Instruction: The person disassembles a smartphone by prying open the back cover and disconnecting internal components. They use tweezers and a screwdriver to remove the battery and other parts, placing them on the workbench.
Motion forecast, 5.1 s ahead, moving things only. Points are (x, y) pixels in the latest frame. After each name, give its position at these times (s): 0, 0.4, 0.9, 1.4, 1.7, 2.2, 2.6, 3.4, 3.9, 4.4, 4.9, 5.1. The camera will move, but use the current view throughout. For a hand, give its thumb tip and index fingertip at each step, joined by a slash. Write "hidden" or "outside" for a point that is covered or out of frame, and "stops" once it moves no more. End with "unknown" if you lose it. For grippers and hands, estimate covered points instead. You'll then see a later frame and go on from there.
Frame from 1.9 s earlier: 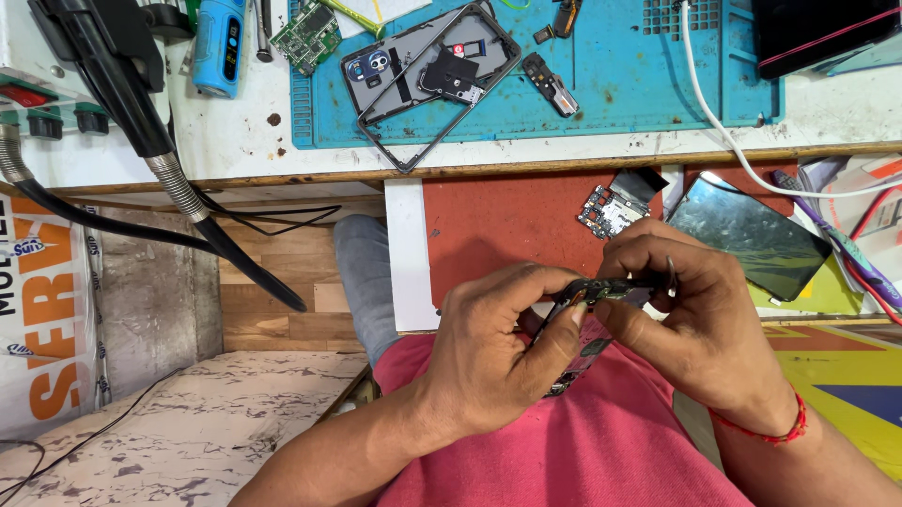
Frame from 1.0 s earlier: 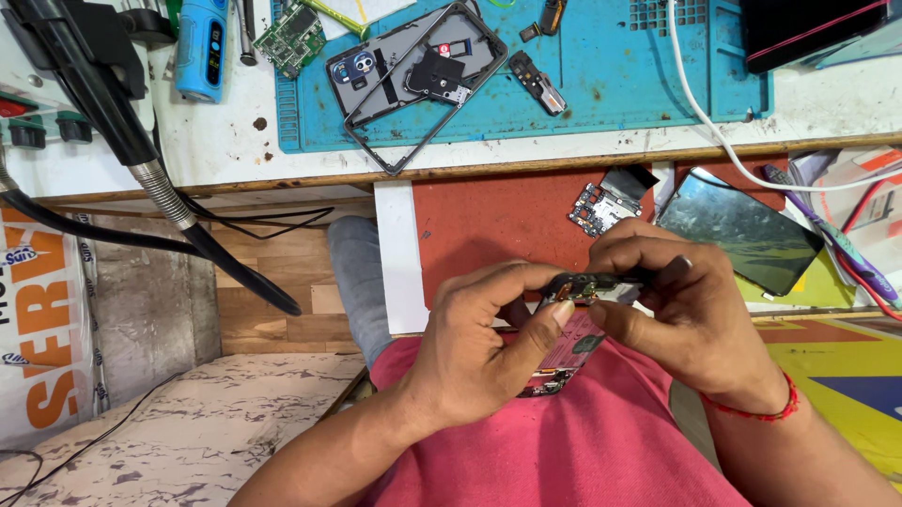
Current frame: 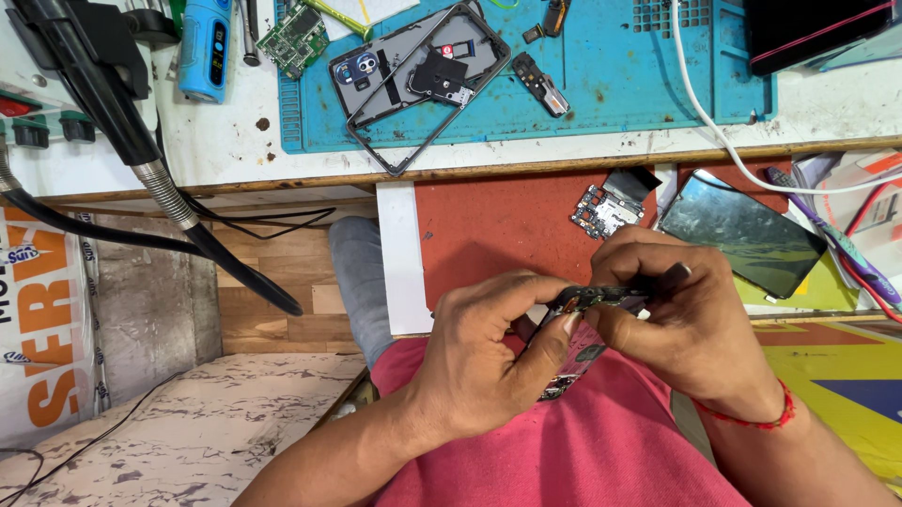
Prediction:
opened smartphone chassis with battery: (575, 341) (557, 332) (548, 316) (556, 320) (558, 321) (560, 323) (563, 296) (581, 222) (594, 223) (555, 178) outside outside
long metal tweezers: (668, 282) (676, 261) (742, 310) (691, 337) (699, 336) (705, 341) (836, 281) (659, 192) (650, 215) (609, 277) hidden hidden
left hand: (566, 319)/(571, 292) (550, 300)/(560, 278) (524, 264)/(544, 264) (534, 270)/(554, 275) (540, 276)/(559, 278) (545, 280)/(561, 277) (536, 264)/(546, 262) (562, 221)/(561, 212) (565, 227)/(563, 215) (480, 143)/(499, 137) (476, 226)/(481, 207) (458, 261)/(451, 250)
right hand: (602, 315)/(605, 299) (624, 278)/(611, 268) (702, 310)/(688, 278) (623, 308)/(646, 294) (629, 306)/(647, 294) (639, 310)/(657, 300) (718, 261)/(711, 246) (591, 227)/(590, 199) (586, 228)/(597, 202) (561, 282)/(618, 188) outside outside

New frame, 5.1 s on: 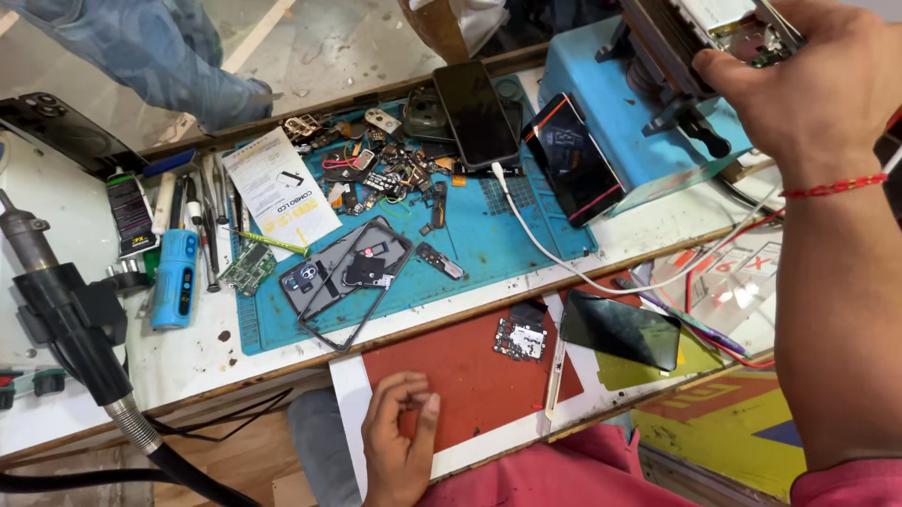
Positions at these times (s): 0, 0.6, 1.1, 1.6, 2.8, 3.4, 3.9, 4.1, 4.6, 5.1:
opened smartphone chassis with battery: (736, 25) (772, 50) hidden hidden hidden hidden hidden hidden hidden hidden
long metal tweezers: hidden hidden hidden (570, 388) hidden (650, 327) (654, 327) (649, 330) (650, 358) (703, 333)
phone motherboard with black flap: (521, 334) (521, 334) (521, 334) (538, 333) (364, 257) (374, 263) stops
black phone display panel: (620, 331) (620, 331) (620, 331) (620, 331) (620, 331) (620, 331) (606, 316) (613, 318) (615, 326) (625, 336)
slim silver utility knife: (555, 377) (555, 377) (555, 377) (555, 377) (567, 392) (642, 317) (645, 317) (645, 316) (632, 325) (691, 322)
left hand: (432, 397)/(425, 389) (437, 407)/(426, 398) (450, 404)/(438, 393) (520, 364)/(525, 330) (375, 282)/(360, 274) (437, 404)/(421, 387) (442, 405)/(428, 384) (441, 402)/(427, 383) (560, 349)/(565, 353) (569, 336)/(567, 346)
right hand: (717, 68)/(753, 37) (728, 79)/(755, 74) (746, 275)/(749, 266) (591, 398)/(559, 370) (606, 395)/(578, 378) (636, 359)/(644, 308) (633, 357)/(642, 300) (637, 357)/(642, 302) (642, 363)/(630, 326) (685, 331)/(681, 315)

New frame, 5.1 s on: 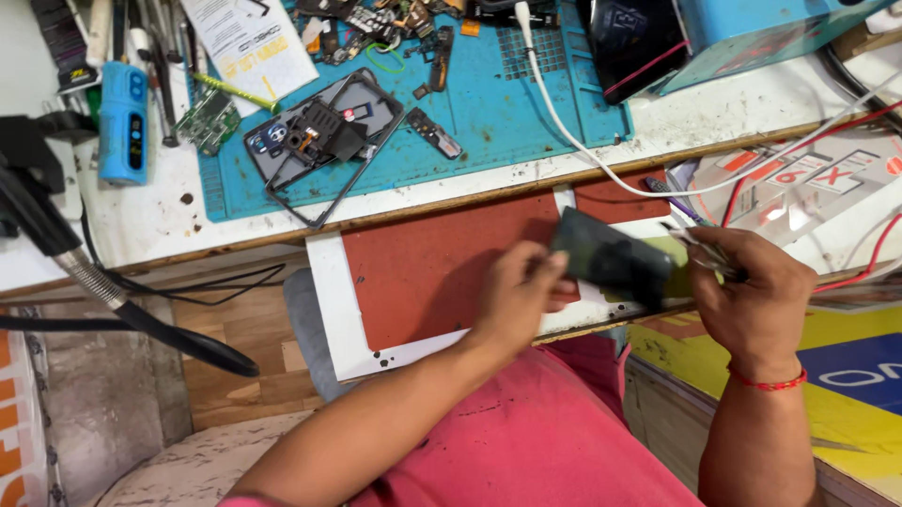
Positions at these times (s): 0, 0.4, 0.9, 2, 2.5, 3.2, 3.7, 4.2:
long metal tweezers: (712, 259) (671, 246) (660, 234) (666, 250) stops
black phone display panel: (613, 259) (490, 162) (528, 116) stops
slim silver utility knife: (700, 246) (662, 241) (663, 238) (672, 258) stops
large red rubber mat: (454, 270) (454, 270) (454, 270) (460, 285) (497, 361) (507, 381) (488, 387) (491, 380)
yellow and black screwdriver: hidden hidden hidden hidden hidden (447, 226) (485, 228) (481, 224)
left hand: (555, 251)/(553, 261) (440, 107)/(436, 112) (478, 47)/(474, 53) (397, 323)/(367, 301) (334, 378)/(344, 351) (396, 428)/(406, 406) (395, 424)/(400, 401) (393, 397)/(407, 366)
right hand: (690, 255)/(690, 237) (662, 247)/(666, 235) (667, 244)/(670, 235) (554, 273)/(565, 234) (652, 317)/(623, 283) (651, 364)/(637, 342) (452, 283)/(452, 274) (446, 305)/(444, 290)

